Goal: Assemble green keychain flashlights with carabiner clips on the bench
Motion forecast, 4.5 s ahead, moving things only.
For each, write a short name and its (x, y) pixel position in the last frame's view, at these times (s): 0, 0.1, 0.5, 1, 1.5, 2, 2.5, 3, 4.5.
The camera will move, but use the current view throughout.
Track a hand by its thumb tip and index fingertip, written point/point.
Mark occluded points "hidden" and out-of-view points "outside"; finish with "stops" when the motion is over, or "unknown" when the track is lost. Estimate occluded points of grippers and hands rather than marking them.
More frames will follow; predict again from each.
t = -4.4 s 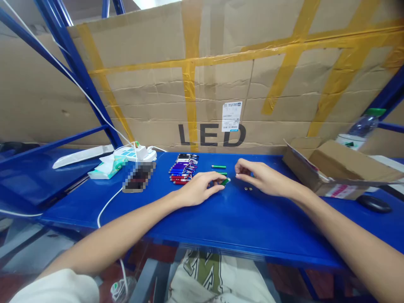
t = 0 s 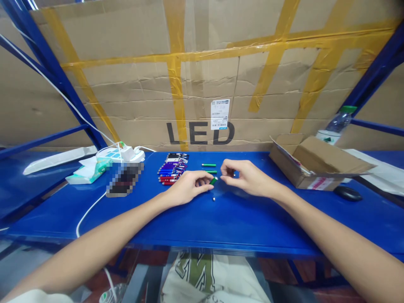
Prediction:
green flashlight body: (213, 181) (213, 181) (206, 175) (208, 176) (208, 175) (208, 175) (211, 178) (213, 181) (209, 180)
small silver button battery: (213, 199) (213, 199) (216, 195) (219, 191) (222, 186) (221, 182) (219, 176) (216, 175) hidden
left hand: (215, 186)/(215, 181) (215, 186)/(214, 181) (209, 180)/(207, 178) (211, 181)/(209, 178) (211, 180)/(209, 177) (212, 181)/(209, 177) (214, 184)/(213, 180) (216, 187)/(215, 182) (214, 174)/(217, 188)
right hand: (222, 175)/(228, 177) (223, 174)/(228, 176) (221, 229)/(230, 233) (222, 191)/(227, 190) (223, 193)/(224, 192) (221, 188)/(224, 192) (220, 177)/(222, 177) (219, 179)/(217, 181) (221, 179)/(221, 182)

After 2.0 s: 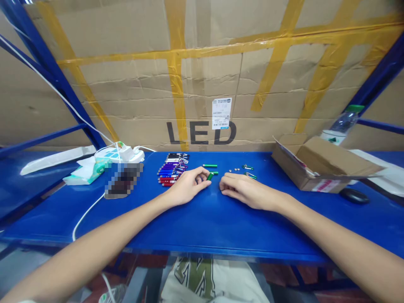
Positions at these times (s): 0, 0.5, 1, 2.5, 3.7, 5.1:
small silver button battery: (223, 184) (221, 178) (218, 177) hidden hidden hidden
left hand: (213, 182)/(210, 178) (215, 186)/(214, 181) (217, 189)/(216, 184) (216, 176)/(218, 190) (216, 187)/(216, 184) (215, 179)/(215, 181)
right hand: (223, 190)/(226, 194) (222, 179)/(224, 179) (221, 181)/(218, 183) (223, 182)/(223, 184) (216, 184)/(220, 187) (233, 175)/(236, 179)

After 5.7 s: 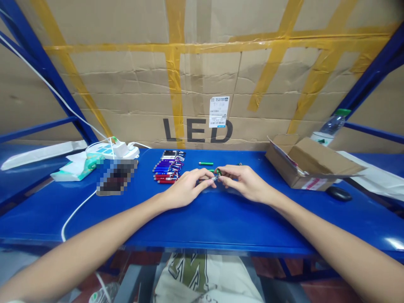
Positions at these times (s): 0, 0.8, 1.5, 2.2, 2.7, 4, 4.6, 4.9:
green flashlight body: (206, 178) (206, 175) (210, 198) stops
green flashlight body: (210, 170) (210, 170) (210, 170) (208, 174) (214, 179) (209, 175) (211, 178) (212, 178)
green carabiner clip: (218, 172) (217, 173) (224, 204) stops
left hand: (214, 180)/(216, 181) (211, 175)/(214, 175) (216, 192)/(220, 189) (208, 177)/(213, 172) (216, 185)/(215, 180) (210, 178)/(212, 176) (214, 183)/(214, 177) (214, 183)/(214, 177)
right hand: (218, 179)/(218, 183) (220, 180)/(212, 180) (238, 167)/(242, 173) (225, 177)/(227, 180) (220, 176)/(223, 178) (228, 176)/(226, 181) (221, 177)/(218, 180) (222, 174)/(218, 177)

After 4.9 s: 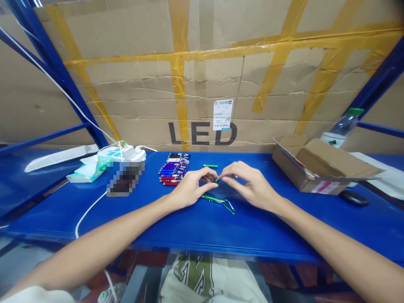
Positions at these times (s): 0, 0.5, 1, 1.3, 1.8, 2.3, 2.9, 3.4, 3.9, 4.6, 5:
green flashlight body: (215, 180) (213, 176) (215, 180) (211, 177) (210, 176) (216, 178) (211, 179) (208, 173) (208, 173) (211, 181) (211, 181)
green carabiner clip: hidden hidden hidden hidden hidden hidden hidden (246, 177) (239, 178) (225, 181) (225, 181)
left hand: (218, 185)/(218, 179) (214, 180)/(215, 177) (218, 186)/(218, 180) (215, 182)/(216, 176) (214, 181)/(218, 174) (217, 179)/(220, 180) (217, 182)/(217, 182) (214, 175)/(213, 175) (212, 174)/(211, 176) (219, 184)/(219, 181) (220, 185)/(220, 182)
right hand: (226, 176)/(223, 179) (235, 178)/(235, 181) (225, 180)/(220, 183) (244, 162)/(240, 162) (247, 173)/(247, 176) (225, 176)/(226, 178) (219, 181)/(222, 185) (244, 168)/(246, 169) (244, 179)/(248, 180) (227, 186)/(233, 182) (226, 184)/(218, 179)

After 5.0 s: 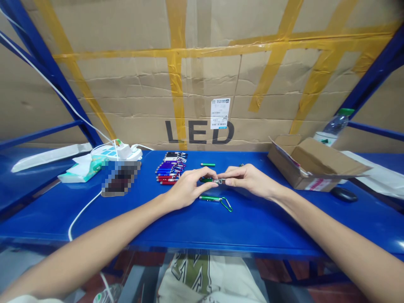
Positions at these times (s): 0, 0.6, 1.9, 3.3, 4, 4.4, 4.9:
green flashlight body: (208, 179) (209, 178) (201, 174) (210, 189) stops
green flashlight body: (208, 165) (208, 165) (208, 165) (215, 171) (212, 170) (209, 172) (212, 172)
green carabiner clip: (222, 180) (219, 176) (219, 173) (225, 195) stops
left hand: (217, 184)/(218, 180) (217, 184)/(216, 180) (211, 176)/(209, 174) (214, 176)/(217, 172) (215, 175)/(215, 171) (212, 174)/(214, 171) (214, 177)/(215, 172)
right hand: (223, 183)/(215, 178) (223, 178)/(220, 175) (225, 174)/(219, 170) (226, 169)/(228, 170) (230, 164)/(227, 166) (238, 171)/(232, 170) (227, 170)/(226, 171)

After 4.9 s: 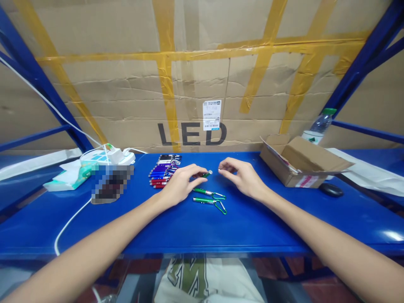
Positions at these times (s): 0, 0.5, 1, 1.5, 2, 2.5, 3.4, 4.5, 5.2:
green carabiner clip: hidden hidden hidden hidden (237, 166) hidden hidden hidden (232, 173)
left hand: (207, 179)/(209, 174) (209, 180)/(209, 174) (206, 177)/(208, 173) (208, 180)/(210, 174) (207, 177)/(209, 173) (205, 175)/(210, 170) (208, 172)/(207, 189) (210, 179)/(210, 183) (209, 179)/(211, 177)
right hand: (220, 171)/(220, 172) (219, 173)/(213, 176) (233, 170)/(229, 173) (219, 169)/(219, 170) (239, 159)/(231, 156) (234, 169)/(234, 173) (218, 178)/(213, 178) (215, 180)/(216, 184) (232, 174)/(237, 174)

